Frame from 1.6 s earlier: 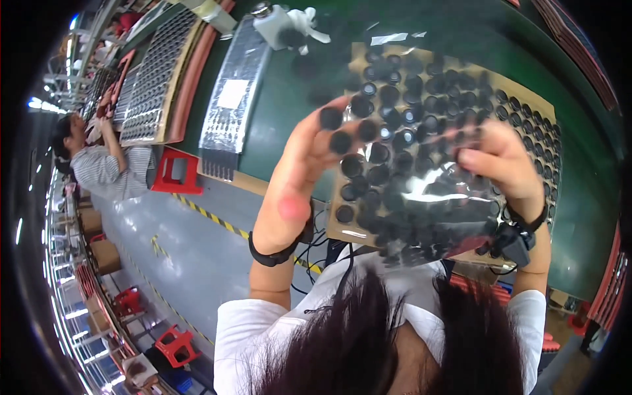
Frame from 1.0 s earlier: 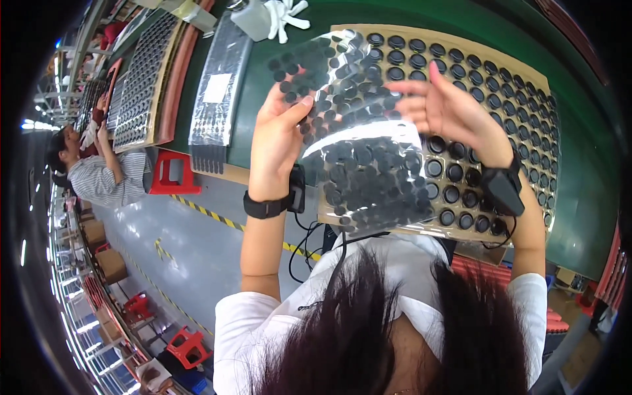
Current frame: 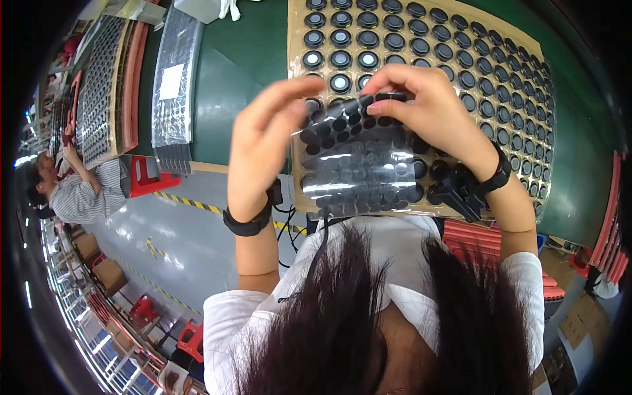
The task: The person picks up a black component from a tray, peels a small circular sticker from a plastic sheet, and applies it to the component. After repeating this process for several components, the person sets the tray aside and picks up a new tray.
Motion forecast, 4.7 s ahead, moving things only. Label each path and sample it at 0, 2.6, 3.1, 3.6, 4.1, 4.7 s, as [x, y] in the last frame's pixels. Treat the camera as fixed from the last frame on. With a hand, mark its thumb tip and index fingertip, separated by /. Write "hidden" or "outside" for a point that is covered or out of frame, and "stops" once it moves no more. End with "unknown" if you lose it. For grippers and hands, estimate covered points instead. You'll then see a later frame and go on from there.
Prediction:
clear plastic sheet of black round stickers: [357, 156] [345, 166] stops
left hand: [303, 105]/[321, 96] [325, 138]/[321, 140] stops
right hand: [375, 109]/[369, 93] [371, 86]/[380, 80] [356, 132]/[355, 116] [351, 140]/[356, 122] [353, 140]/[359, 128] [345, 84]/[351, 78]

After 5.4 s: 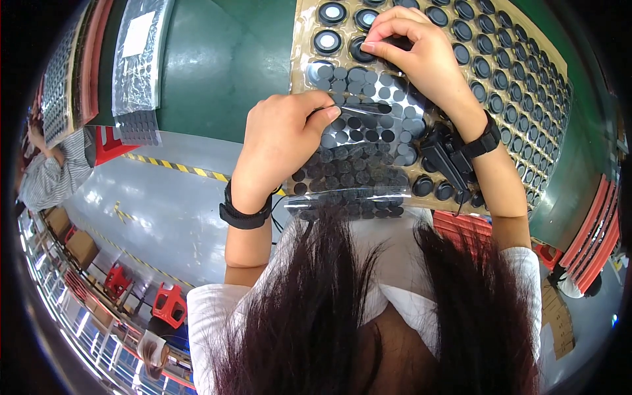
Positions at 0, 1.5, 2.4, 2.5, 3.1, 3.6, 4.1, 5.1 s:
clear plastic sheet of black round stickers: hidden [351, 144] [353, 143] [353, 141] [357, 142] [359, 142] [358, 140] [378, 145]
right hand: [367, 49]/[377, 45] [384, 87]/[385, 73] [382, 108]/[389, 95] [382, 110]/[390, 96] [408, 27]/[407, 23] [404, 30]/[405, 25] [402, 26]/[401, 3] [386, 95]/[389, 69]

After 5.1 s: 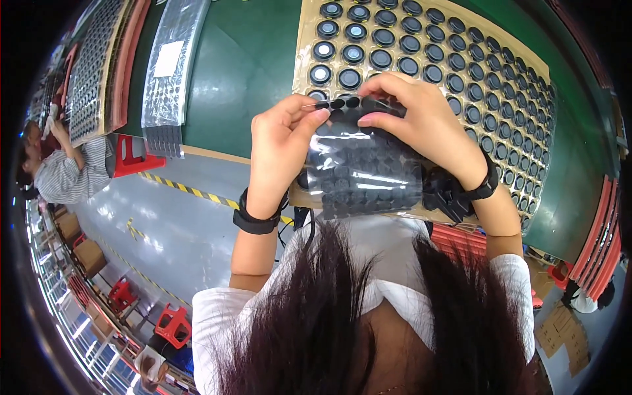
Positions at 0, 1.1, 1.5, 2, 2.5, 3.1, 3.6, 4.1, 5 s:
clear plastic sheet of black round stickers: [363, 158] [336, 109] [327, 73] [323, 83] [319, 79] [320, 78] [321, 81] [321, 75] [321, 74]
left hand: [323, 113]/[319, 107] [323, 32]/[315, 35] outside/[313, 2] [313, 22]/[306, 25] [316, 26]/[310, 27] [316, 22]/[311, 24] [313, 20]/[305, 26] [307, 14]/[298, 23] [306, 16]/[300, 22]
right hand: [368, 116]/[368, 93] [360, 54]/[364, 43] [361, 15]/[364, 10] outside outside outside [337, 26]/[335, 14] [366, 6]/[368, 5] [370, 12]/[371, 10]

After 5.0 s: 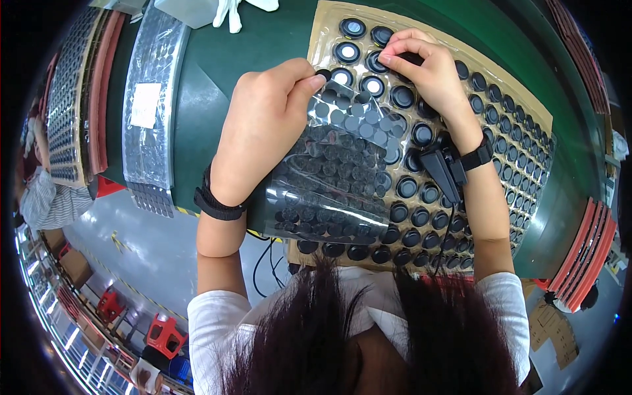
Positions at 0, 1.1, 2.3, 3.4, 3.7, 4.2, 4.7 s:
left hand: [318, 79]/[309, 85] [305, 69]/[293, 82] [311, 72]/[295, 88] [310, 73]/[294, 88] [310, 73]/[295, 86] [311, 72]/[297, 86] [318, 72]/[309, 87]
right hand: [385, 60]/[386, 55] [364, 53]/[366, 51] [357, 51]/[360, 44] [357, 49]/[358, 46] [357, 49]/[360, 46] [360, 38]/[359, 29] [331, 68]/[330, 59]

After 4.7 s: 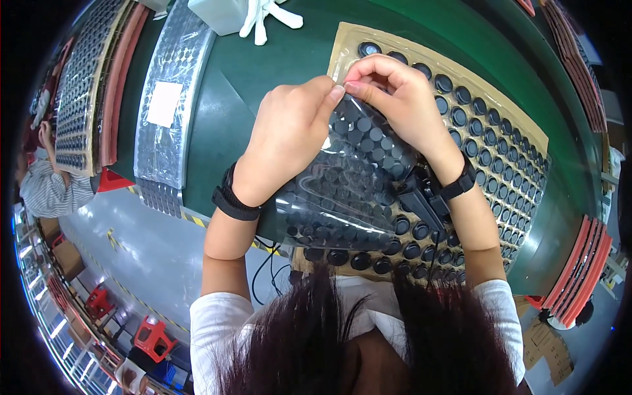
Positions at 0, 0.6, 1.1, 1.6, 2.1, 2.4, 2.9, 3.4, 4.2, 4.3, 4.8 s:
clear plastic sheet of black round stickers: [344, 173] [335, 179] [334, 180] [333, 182] [333, 183] [331, 182] [340, 178] [341, 183] [342, 195] [340, 197] [343, 208]
right hand: [349, 89]/[349, 81] [366, 96]/[366, 92] [379, 45]/[379, 45] [377, 47]/[378, 46] [378, 40]/[377, 33] [382, 34]/[377, 27] [367, 120]/[363, 94] [366, 117]/[367, 94] [380, 124]/[385, 117] [382, 128]/[387, 122] [397, 104]/[398, 100]

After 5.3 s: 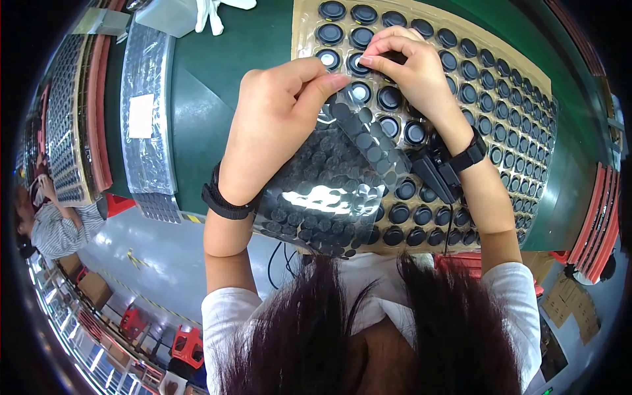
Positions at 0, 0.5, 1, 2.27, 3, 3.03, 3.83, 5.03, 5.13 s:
clear plastic sheet of black round stickers: [331, 176] [329, 177] [327, 173] [314, 184] [310, 185] [310, 185] [310, 184] [332, 169] [341, 172]
left hand: [341, 79]/[322, 90] [340, 80]/[323, 90] [333, 74]/[317, 83] [317, 67]/[294, 91] [315, 66]/[292, 90] [315, 66]/[292, 90] [314, 65]/[293, 87] [325, 59]/[315, 54] [337, 87]/[328, 77]
right hand: [367, 60]/[370, 54] [366, 60]/[372, 53] [376, 54]/[378, 34] [337, 54]/[341, 49] [332, 57]/[340, 50] [332, 57]/[340, 49] [335, 59]/[338, 41] [360, 103]/[358, 83] [362, 107]/[361, 87]

